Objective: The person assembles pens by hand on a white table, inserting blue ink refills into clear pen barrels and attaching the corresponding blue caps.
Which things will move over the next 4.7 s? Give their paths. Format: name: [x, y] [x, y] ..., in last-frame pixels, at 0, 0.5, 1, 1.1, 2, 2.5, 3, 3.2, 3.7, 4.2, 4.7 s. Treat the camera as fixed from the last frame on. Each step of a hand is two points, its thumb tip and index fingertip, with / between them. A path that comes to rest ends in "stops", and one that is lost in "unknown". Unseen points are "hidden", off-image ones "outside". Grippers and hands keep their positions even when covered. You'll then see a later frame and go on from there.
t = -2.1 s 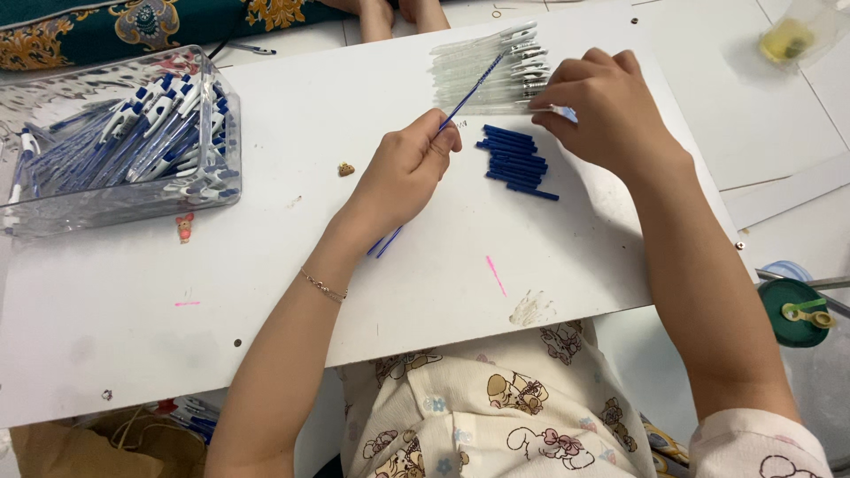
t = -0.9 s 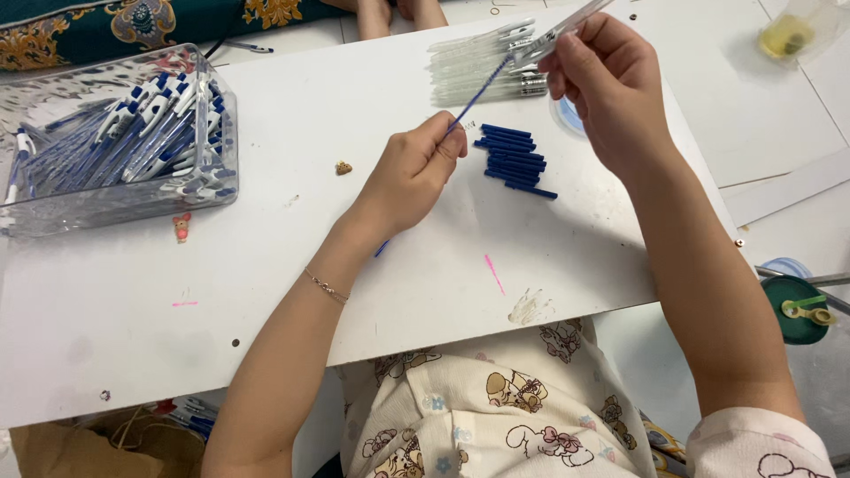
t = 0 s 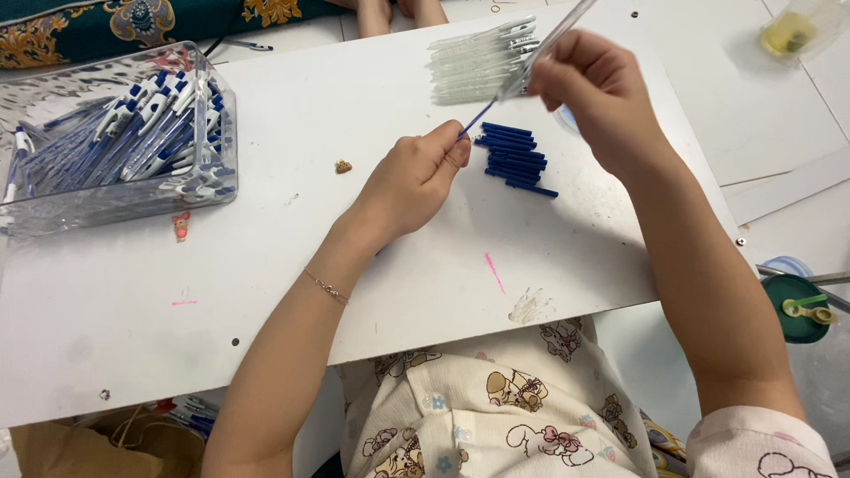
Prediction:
clear pen barrel with white clip: [554, 39] [515, 104] [494, 149] [459, 113] [431, 131] [432, 133] [431, 132] [429, 130] [434, 138] [444, 143] [458, 143]
dark blue pen cap: [531, 189] [531, 189] [526, 190] [525, 190] [538, 197] [546, 142] [527, 115] [523, 114] [501, 127] [500, 129] [514, 118]
left hand: [460, 145]/[445, 170] [438, 107]/[433, 117] [494, 162]/[495, 155] [468, 138]/[460, 144] [447, 142]/[431, 142] [446, 141]/[431, 144] [444, 140]/[430, 143] [442, 136]/[429, 142] [445, 141]/[435, 151] [453, 151]/[446, 151] [454, 158]/[451, 182]
right hand: [536, 69]/[545, 83] [500, 103]/[508, 120] [502, 152]/[517, 187] [523, 194]/[536, 198] [560, 201]/[561, 212] [538, 149]/[539, 150] [530, 118]/[535, 118] [526, 116]/[531, 116] [509, 123]/[506, 121] [496, 133]/[514, 108] [510, 109]/[523, 92]

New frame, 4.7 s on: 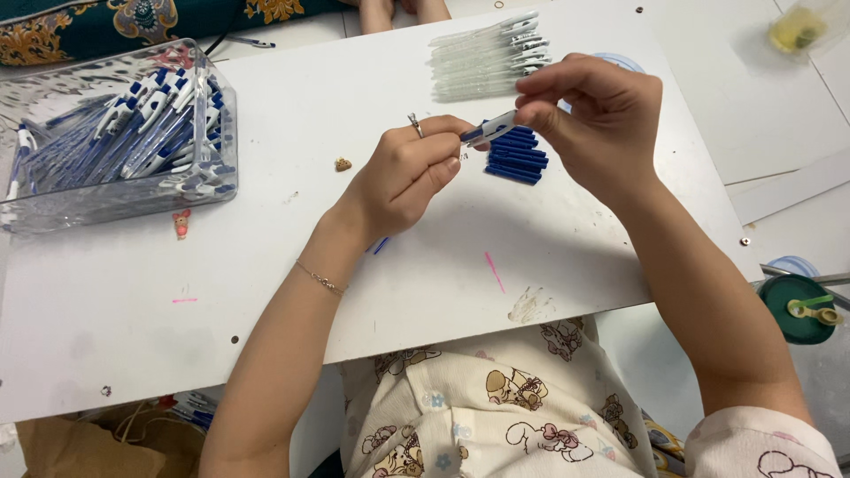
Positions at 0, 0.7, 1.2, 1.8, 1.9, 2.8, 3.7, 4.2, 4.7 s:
clear pen barrel with white clip: [458, 141] [470, 149] [463, 146] [288, 55] [152, 41] hidden hidden hidden hidden
blue ink refill: hidden hidden hidden [403, 216] [403, 216] [403, 216] [405, 215] [420, 191] [447, 146]
clear pen barrel with white clip: [491, 94] [491, 94] [491, 94] [491, 94] [491, 94] [491, 94] [497, 101] [512, 36] [509, 131]
left hand: [455, 156]/[451, 180] [458, 163]/[436, 189] [452, 159]/[447, 188] [324, 68]/[326, 69] [195, 52]/[197, 72] [390, 109]/[381, 115] [428, 177]/[412, 192] [414, 175]/[409, 192] [434, 89]/[442, 95]
right hand: [511, 106]/[525, 89] [526, 98]/[527, 83] [524, 109]/[527, 101] [513, 104]/[505, 69] [508, 109]/[501, 85] [515, 107]/[509, 93] [526, 98]/[519, 77] [526, 77]/[528, 59] [444, 164]/[431, 148]

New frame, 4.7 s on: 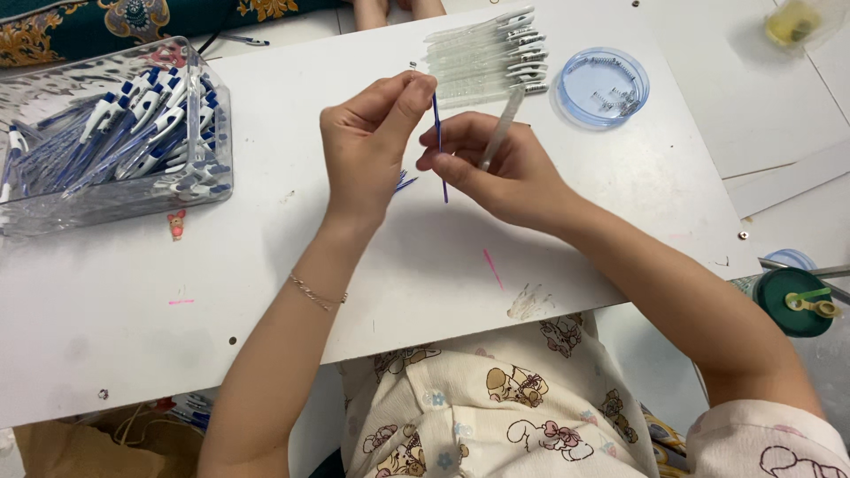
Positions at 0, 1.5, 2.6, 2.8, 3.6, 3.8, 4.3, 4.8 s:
blue ink refill: [440, 143] [441, 124] [451, 161] [453, 167] hidden hidden hidden hidden
clear pen barrel with white clip: [502, 127] [520, 64] [519, 71] [501, 82] [433, 95] [432, 111] [429, 113] [405, 120]
dark blue pen cap: hidden hidden hidden hidden [510, 168] [509, 170] [514, 146] [494, 113]
left hand: [427, 86]/[435, 92] [426, 89]/[449, 115] [479, 148]/[486, 110] [467, 128]/[482, 102] [441, 91]/[429, 87] [438, 90]/[421, 92] [461, 116]/[457, 95] [455, 111]/[466, 114]
right hand: [439, 162]/[425, 145] [496, 114]/[476, 95] [495, 86]/[500, 52] [491, 89]/[480, 78] [503, 172]/[497, 171] [505, 177]/[500, 174] [496, 152]/[496, 146] [498, 104]/[505, 109]

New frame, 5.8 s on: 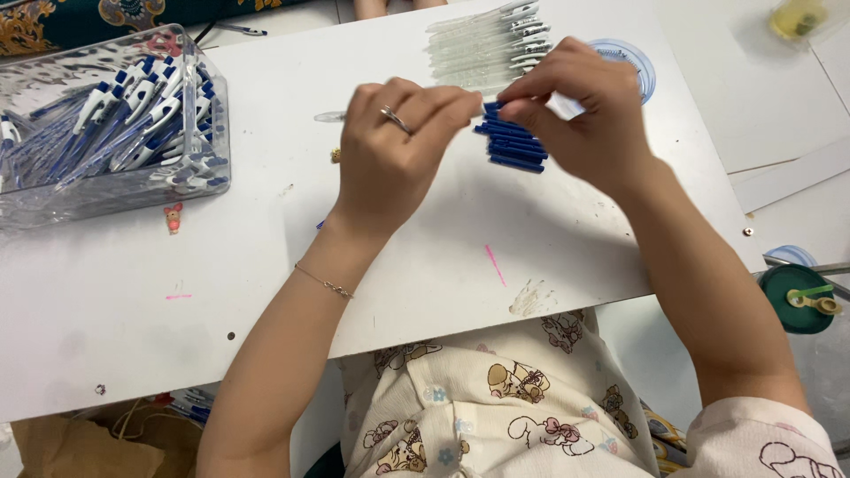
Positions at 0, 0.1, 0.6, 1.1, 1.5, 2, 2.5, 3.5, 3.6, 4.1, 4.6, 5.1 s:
dark blue pen cap: [495, 105] [490, 112] [488, 123] hidden hidden hidden hidden hidden hidden hidden hidden hidden
blue ink refill: hidden hidden hidden hidden hidden hidden [370, 182] [412, 144] [412, 144] [415, 144] [407, 143] [406, 146]
small metal spring: hidden hidden hidden hidden hidden hidden hidden [473, 129] [472, 129] [456, 135] [450, 134] [449, 138]
left hand: [450, 92]/[473, 99] [451, 99]/[479, 99] [464, 120]/[445, 96] [82, 40]/outside [161, 34]/[159, 32] [387, 172]/[371, 176] [390, 138]/[385, 147] [437, 143]/[439, 148] [432, 145]/[437, 150] [439, 150]/[449, 132] [430, 140]/[429, 144] [430, 143]/[426, 148]
right hand: [498, 100]/[508, 102] [484, 112]/[494, 109] [486, 113]/[493, 122] [492, 105]/[498, 90] [538, 81]/[538, 69] [612, 83]/[597, 79] [625, 89]/[619, 95] [479, 131]/[473, 126] [481, 128]/[473, 126] [465, 129]/[462, 100] [518, 97]/[514, 93] [517, 97]/[512, 94]

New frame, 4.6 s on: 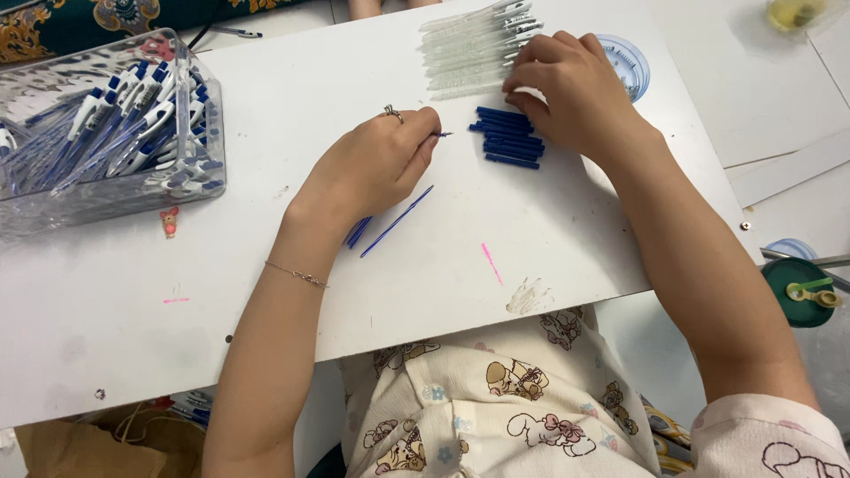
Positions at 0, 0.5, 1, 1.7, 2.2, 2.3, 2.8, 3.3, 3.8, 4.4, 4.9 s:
blue ink refill: [401, 143] [400, 146] [411, 136] [427, 138] hidden hidden hidden hidden hidden hidden hidden
small metal spring: [444, 134] [443, 138] [448, 112] hidden hidden hidden hidden hidden hidden hidden hidden
clear pen barrel with white clip: [486, 90] [494, 98] [518, 56] [504, 66] [421, 101] [420, 90] [407, 105] [415, 113] [416, 130] [407, 117] [405, 126]
dark blue pen cap: hidden hidden hidden hidden [508, 147] [508, 147] [509, 147] [518, 84] [485, 107] [485, 96] [484, 118]
left hand: [424, 141]/[423, 144] [424, 143]/[420, 148] [431, 124]/[434, 130] [437, 138]/[446, 98] [425, 103]/[453, 89] [420, 91]/[441, 78] [411, 80]/[431, 70] [449, 115]/[454, 89] [451, 132]/[451, 116] [446, 113]/[444, 102] [453, 117]/[454, 121]
right hand: [512, 95]/[508, 91] [512, 95]/[506, 92] [517, 62]/[524, 46] [485, 84]/[498, 77] [498, 150]/[496, 146] [504, 149]/[499, 145] [511, 146]/[504, 149] [500, 81]/[505, 75] [487, 98]/[484, 97] [496, 87]/[493, 88] [470, 137]/[473, 96]

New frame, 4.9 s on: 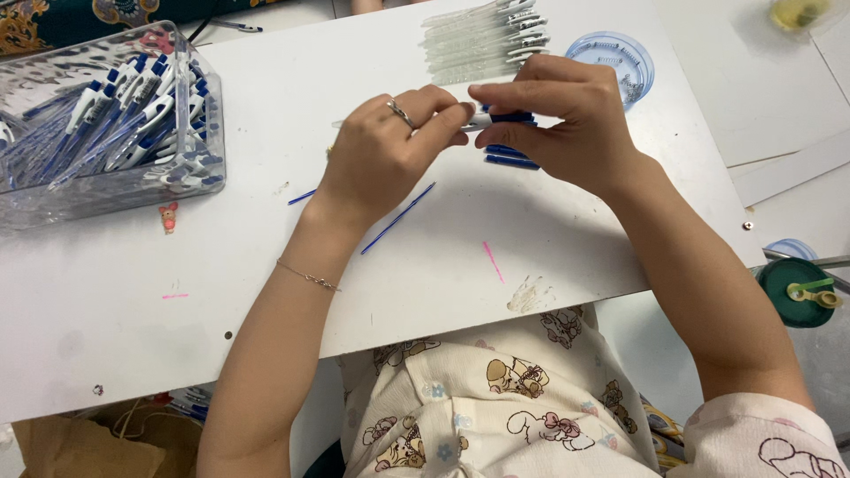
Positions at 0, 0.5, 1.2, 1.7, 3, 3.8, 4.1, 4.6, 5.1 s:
clear pen barrel with white clip: [410, 121] [405, 113] [93, 65] [119, 143] stops
dark blue pen cap: [491, 113] [488, 107] [290, 98] [176, 92] stops
blue ink refill: [397, 218] [397, 218] [397, 218] [397, 218] hidden [412, 212] [414, 207] [411, 199] [438, 118]
small metal spring: hidden hidden hidden hidden hidden [444, 182] [448, 180] [444, 171] [437, 66]
dark blue pen cap: [511, 162] [511, 162] [511, 162] [511, 162] hidden [512, 163] [504, 156] [528, 71] [537, 70]
left hand: [457, 113]/[458, 117] [452, 100]/[451, 102] [108, 78]/[102, 43] [342, 91]/[345, 78] [408, 199]/[419, 188] [406, 207]/[395, 216] [409, 197]/[399, 206] [399, 190]/[395, 201] [433, 107]/[433, 113]
right hand: [474, 134]/[478, 92] [486, 108]/[497, 104] [552, 66]/[542, 57] [611, 77]/[604, 73] [436, 188]/[443, 184] [516, 165]/[512, 165] [506, 155]/[503, 158] [535, 79]/[512, 63] [522, 79]/[519, 70]

